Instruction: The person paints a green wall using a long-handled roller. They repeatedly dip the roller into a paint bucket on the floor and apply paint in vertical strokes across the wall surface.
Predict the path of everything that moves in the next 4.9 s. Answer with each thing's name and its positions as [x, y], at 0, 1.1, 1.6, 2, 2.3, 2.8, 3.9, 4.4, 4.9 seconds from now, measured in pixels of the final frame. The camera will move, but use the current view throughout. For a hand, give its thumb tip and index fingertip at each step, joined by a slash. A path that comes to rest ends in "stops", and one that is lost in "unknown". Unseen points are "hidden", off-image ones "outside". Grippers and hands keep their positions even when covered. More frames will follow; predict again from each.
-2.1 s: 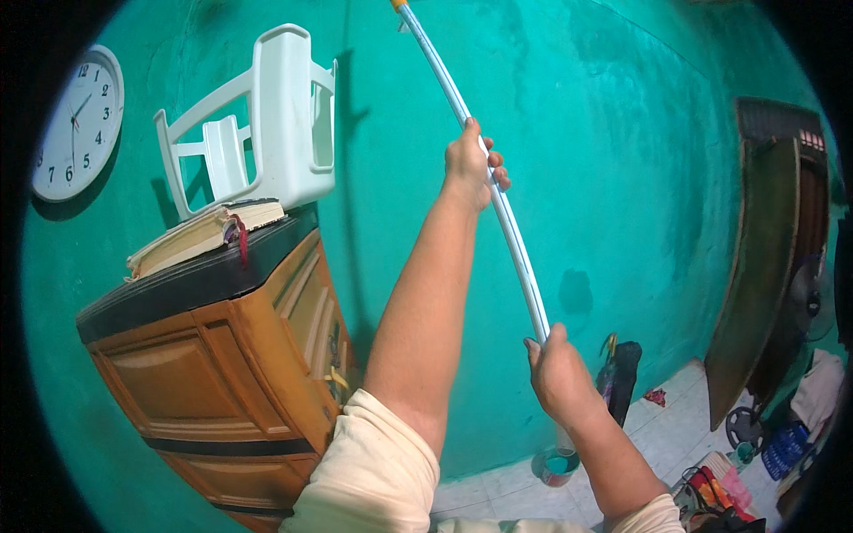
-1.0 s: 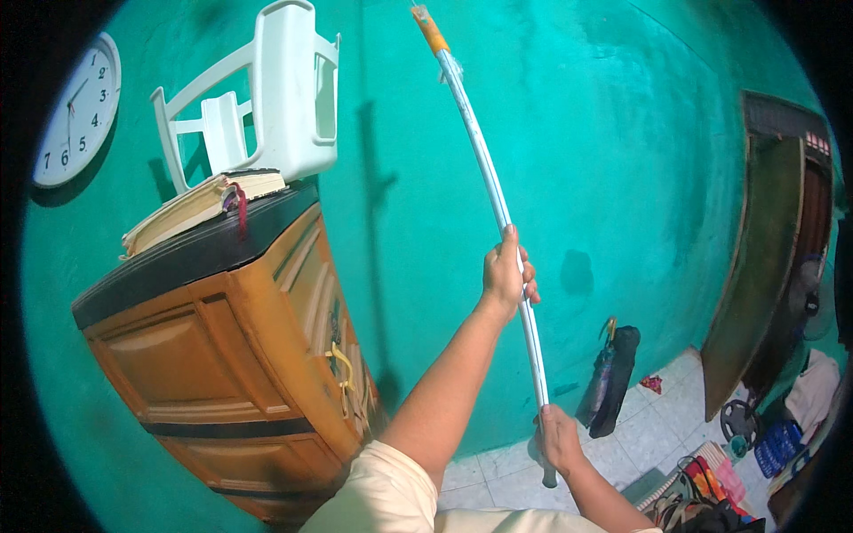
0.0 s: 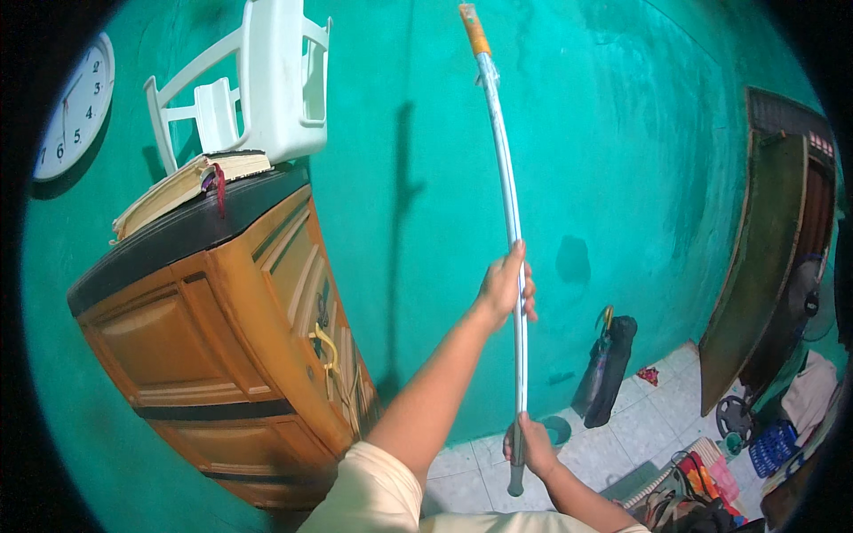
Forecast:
long-handled paint roller: [500, 133] [493, 149] [505, 229] [504, 297] [482, 140] [493, 138] [584, 318] [605, 246] [599, 298]
left hand: [517, 245]/[527, 276] [522, 265]/[533, 288] [537, 358]/[551, 380] [531, 421]/[544, 439] [507, 241]/[513, 260] [532, 285]/[506, 245] [584, 458]/[571, 425] [587, 368]/[560, 345] [588, 424]/[566, 396]
right hand: [525, 417]/[514, 445] [543, 417]/[535, 444] [558, 477]/[554, 493] [547, 513]/[546, 525] [525, 419]/[524, 416] [537, 395]/[548, 360] [569, 526]/[587, 503] [589, 447]/[610, 419] [586, 492]/[608, 468]

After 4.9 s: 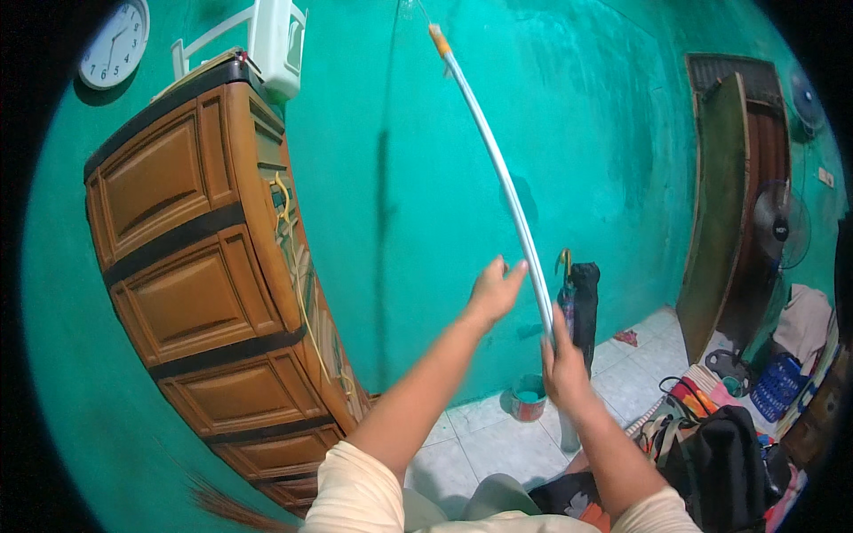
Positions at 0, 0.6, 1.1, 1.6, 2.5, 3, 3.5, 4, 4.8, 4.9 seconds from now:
long-handled paint roller: [476, 112] [505, 187] [507, 203] [477, 113] [547, 303] [589, 258] [687, 345] [660, 413] [612, 406] [606, 407]
left hand: [523, 267]/[501, 257] [519, 259]/[519, 270] [546, 290]/[548, 287] [508, 189]/[513, 197] [559, 315]/[564, 324] [601, 263]/[604, 272] [661, 322]/[670, 328] [651, 394]/[669, 397] [601, 399]/[613, 399] [596, 402]/[606, 402]
right hand: [544, 343]/[559, 305] [583, 443]/[595, 410] [576, 489]/[590, 462] [554, 362]/[566, 320] [616, 529]/[621, 518] [618, 476]/[623, 451] unknown

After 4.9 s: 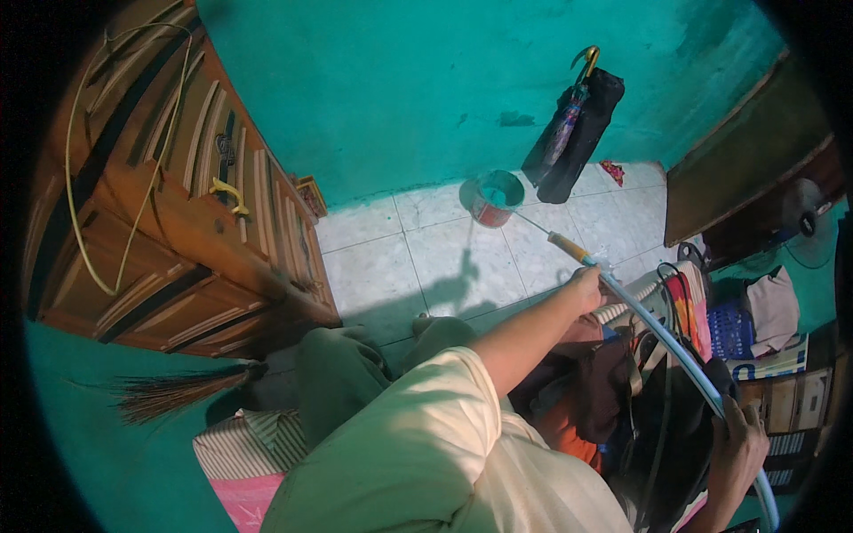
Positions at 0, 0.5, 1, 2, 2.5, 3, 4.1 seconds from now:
long-handled paint roller: [622, 293] [602, 275] [557, 300] [501, 275] [498, 280] [500, 285] [554, 363]
small paint bucket: [497, 199] [489, 201] [420, 223] [381, 238] stops
left hand: [599, 263]/[611, 270] [583, 255]/[595, 263] [536, 278]/[547, 289] [458, 253]/[478, 266] [453, 262]/[475, 278] [456, 263]/[478, 280] [547, 335]/[553, 342]
right hand: [725, 429]/[736, 403] [742, 391]/[751, 370] [715, 410]/[719, 392] [677, 341]/[687, 340] [675, 366]/[678, 363] [679, 367]/[688, 371] [672, 497]/[689, 479]

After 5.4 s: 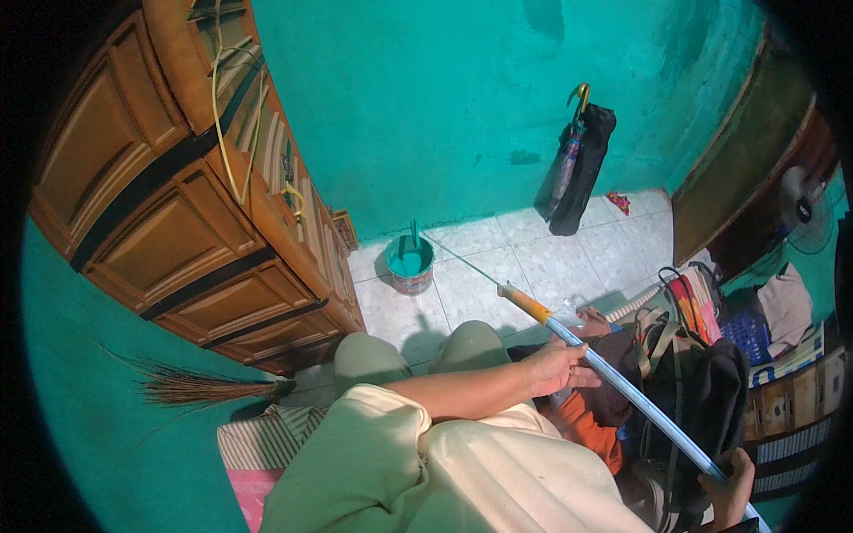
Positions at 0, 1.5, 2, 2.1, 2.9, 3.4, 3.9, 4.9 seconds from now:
long-handled paint roller: [590, 357] [589, 358] [588, 358] [587, 358] [587, 360] [581, 365] [562, 369] [548, 368]
left hand: [587, 344]/[590, 347] [586, 344]/[589, 351] [583, 344]/[587, 351] [583, 344]/[587, 351] [582, 345]/[586, 351] [576, 348]/[578, 357] [566, 355]/[559, 365] [550, 359]/[545, 366]
right hand: [706, 484]/[724, 469] [703, 483]/[723, 469] [701, 483]/[720, 468] [700, 483]/[719, 468] [698, 482]/[715, 469] [689, 486]/[705, 471] [664, 485]/[676, 471] [651, 471]/[651, 472]

